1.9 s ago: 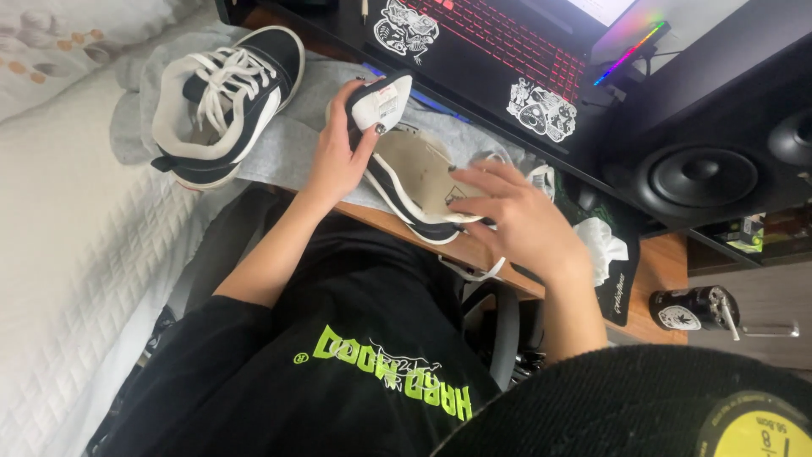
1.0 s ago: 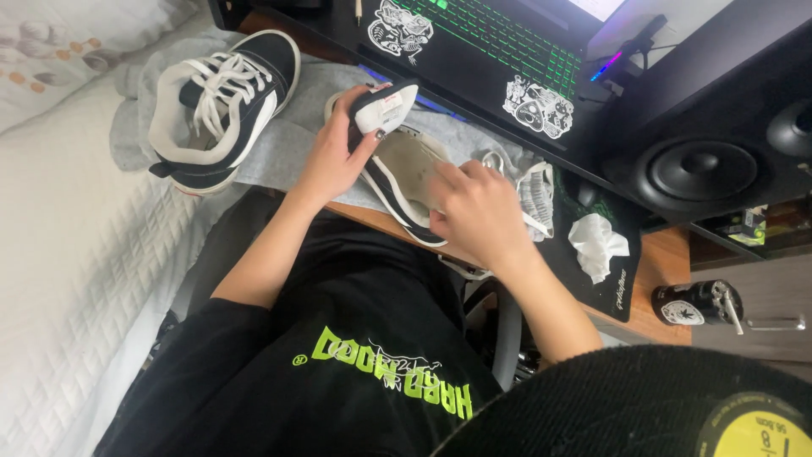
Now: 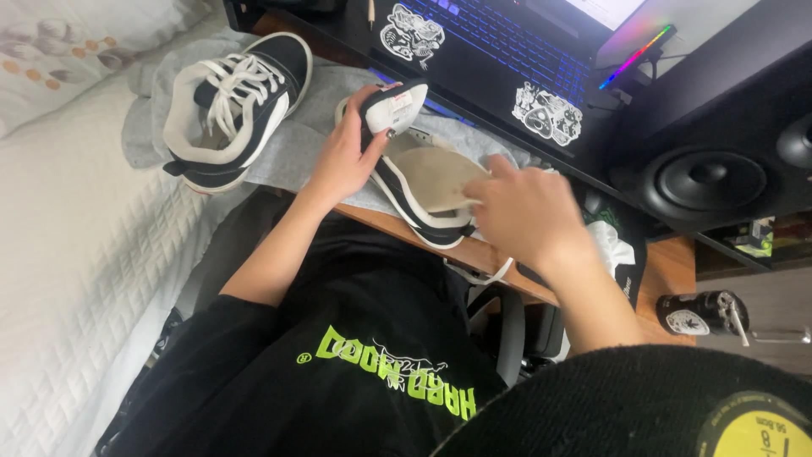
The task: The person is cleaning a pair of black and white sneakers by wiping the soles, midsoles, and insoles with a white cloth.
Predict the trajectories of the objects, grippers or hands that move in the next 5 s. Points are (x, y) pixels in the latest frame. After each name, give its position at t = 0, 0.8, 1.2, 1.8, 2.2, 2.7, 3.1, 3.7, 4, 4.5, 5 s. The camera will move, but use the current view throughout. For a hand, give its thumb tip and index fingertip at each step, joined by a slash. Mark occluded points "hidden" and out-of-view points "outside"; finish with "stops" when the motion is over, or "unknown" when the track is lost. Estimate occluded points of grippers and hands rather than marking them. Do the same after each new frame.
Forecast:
beige insole: (440, 179) (431, 175) (422, 177) (428, 185) (425, 176) (423, 186) (405, 168) (408, 171) (406, 169) (411, 173) (411, 180)
left hand: (383, 133)/(374, 89) (400, 145)/(371, 98) (390, 136)/(362, 93) (379, 141)/(383, 80) (398, 144)/(395, 103) (396, 142)/(395, 109) (400, 140)/(395, 107) (407, 137)/(391, 101) stops
right hand: (481, 204)/(466, 199) (473, 224)/(460, 219) (452, 221)/(440, 211) (469, 246)/(449, 228) (453, 227)/(433, 211) (468, 225)/(443, 216) (417, 206)/(405, 199) (438, 204)/(434, 211) (427, 205)/(424, 213) (437, 220)/(427, 220) (428, 256)/(432, 231)

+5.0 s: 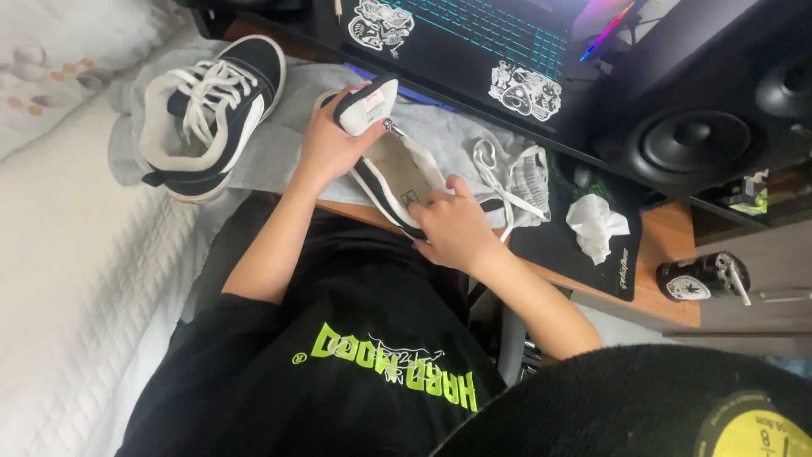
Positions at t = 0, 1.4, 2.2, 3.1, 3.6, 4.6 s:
unlaced black and white sneaker: (384, 159) (347, 142) stops
beige insole: (397, 171) (341, 140) stops
loose white shoelace: (495, 179) (495, 179) (505, 214) (502, 210) (499, 204) (503, 213)
white cleaning cloth: (596, 226) (596, 226) (583, 223) (609, 222) (609, 203) (588, 226)
left hand: (386, 122)/(368, 88) (326, 90)/(292, 38) (511, 192)/(514, 171) (515, 182)/(503, 170) (506, 162)/(510, 160) (566, 164)/(573, 161)
right hand: (420, 245)/(422, 220) (495, 198)/(511, 176) (570, 227)/(585, 216) (630, 227)/(648, 229) (628, 214)/(643, 205) (624, 233)/(625, 230)

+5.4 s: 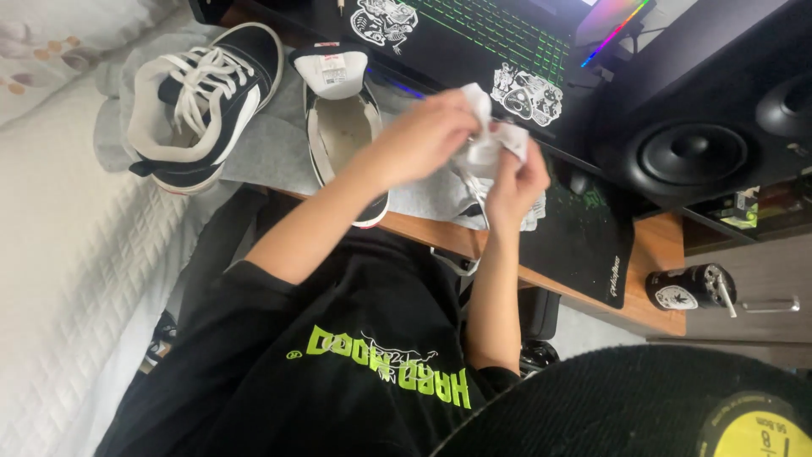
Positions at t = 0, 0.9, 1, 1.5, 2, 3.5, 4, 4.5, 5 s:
loose white shoelace: (477, 188) (468, 160) (467, 160) (471, 121) (462, 98) (476, 108) (474, 121) (449, 121) (451, 122)
white cleaning cloth: (491, 135) (519, 133) (508, 128) (491, 128) (454, 129) (510, 130) (502, 117) (468, 124) (464, 135)
left hand: (467, 134)/(476, 146) (460, 124)/(474, 109) (465, 121)/(474, 109) (471, 111)/(476, 107) (462, 79)/(467, 75) (438, 56)/(452, 55) (474, 117)/(477, 103) (449, 140)/(444, 114) (455, 138)/(455, 122)
right hand: (508, 144)/(500, 128) (568, 133)/(579, 112) (545, 128)/(558, 108) (502, 121)/(482, 98) (468, 125)/(463, 119) (530, 126)/(528, 119) (497, 130)/(514, 127) (452, 127)/(465, 154) (460, 128)/(463, 138)

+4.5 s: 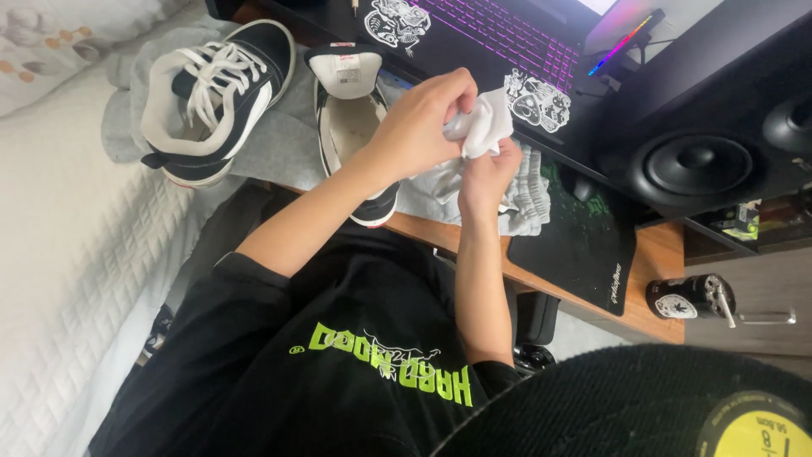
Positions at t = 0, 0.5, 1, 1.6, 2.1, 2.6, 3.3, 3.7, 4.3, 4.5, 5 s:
loose white shoelace: (463, 122) (464, 124) (484, 123) (475, 125) (477, 132) (464, 134) (475, 144) (474, 146) (465, 135) (454, 124) (456, 124)
white cleaning cloth: (482, 126) (476, 137) (465, 147) (462, 153) (465, 159) (461, 163) (460, 176) (458, 177) stops
left hand: (463, 141)/(460, 115) (468, 139)/(470, 124) (475, 118)/(484, 117) (467, 121)/(478, 120) (470, 129)/(483, 127) (464, 124)/(467, 130) (472, 142)/(478, 143) (467, 143)/(480, 140) (462, 129)/(469, 130) (438, 89)/(445, 91) (457, 122)/(473, 130)
right hand: (465, 129)/(477, 156) (472, 130)/(475, 140) (468, 136)/(468, 158) (465, 139)/(465, 165) (466, 144)/(467, 159) (468, 144)/(466, 147) (467, 145)/(465, 143) (462, 144)/(461, 138) (460, 151)/(460, 140) (465, 153)/(459, 168) (453, 158)/(452, 159)

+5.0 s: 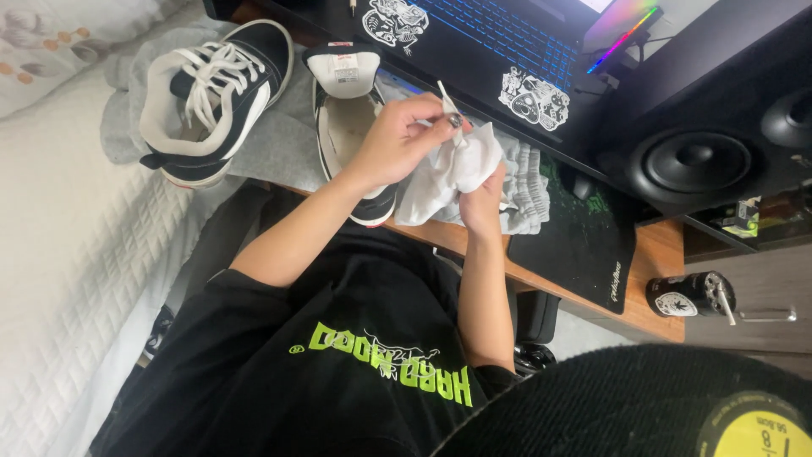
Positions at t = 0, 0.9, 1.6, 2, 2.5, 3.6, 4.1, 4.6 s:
loose white shoelace: (454, 123) (435, 128) (453, 149) (446, 150) (448, 139) (459, 158) (439, 124) (445, 116)
white cleaning cloth: (453, 170) (463, 174) (460, 177) (457, 180) (463, 177) stops
left hand: (455, 122)/(471, 129) (404, 93)/(426, 104) (389, 79)/(366, 18) (435, 131)/(428, 144) (430, 109)/(437, 92) (457, 151)/(439, 165) (415, 88)/(420, 64) (408, 72)/(396, 90)
right hand: (451, 158)/(451, 158) (465, 167)/(469, 175) (465, 170)/(468, 185) (453, 174)/(453, 177) (463, 164)/(462, 162) (466, 161)/(468, 172) (479, 160)/(484, 158) (472, 158)/(471, 171)

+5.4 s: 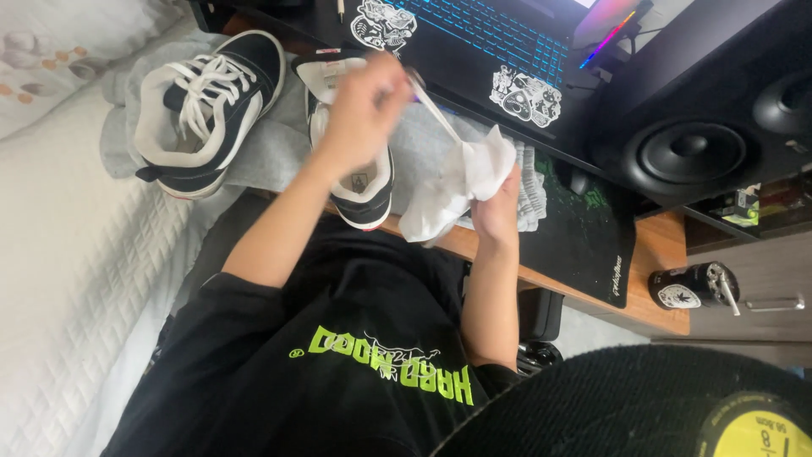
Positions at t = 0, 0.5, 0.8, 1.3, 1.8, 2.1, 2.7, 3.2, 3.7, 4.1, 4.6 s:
loose white shoelace: (439, 119) (357, 134) (439, 104) (345, 142) (418, 121) (341, 139) (343, 137) (354, 140) (363, 136) (365, 135) (280, 51)
white cleaning cloth: (462, 180) (460, 174) (472, 176) (463, 172) (468, 175) (460, 173) (462, 177) (493, 175) (480, 175) (482, 172) (559, 197)
left hand: (408, 83)/(397, 101) (452, 139)/(449, 151) (401, 67)/(397, 72) (455, 126)/(441, 149) (399, 83)/(405, 70) (449, 140)/(438, 150) (456, 148)/(445, 154) (377, 77)/(366, 102) (340, 171)/(345, 130) (344, 153)/(359, 134) (321, 89)/(267, 31)
right hand: (468, 163)/(470, 159) (472, 150)/(460, 146) (478, 155)/(482, 154) (471, 150)/(471, 163) (473, 157)/(476, 173) (472, 160)/(465, 164) (463, 163)/(468, 186) (501, 156)/(499, 167) (507, 167)/(528, 150) (486, 194)/(478, 174) (555, 217)/(559, 202)

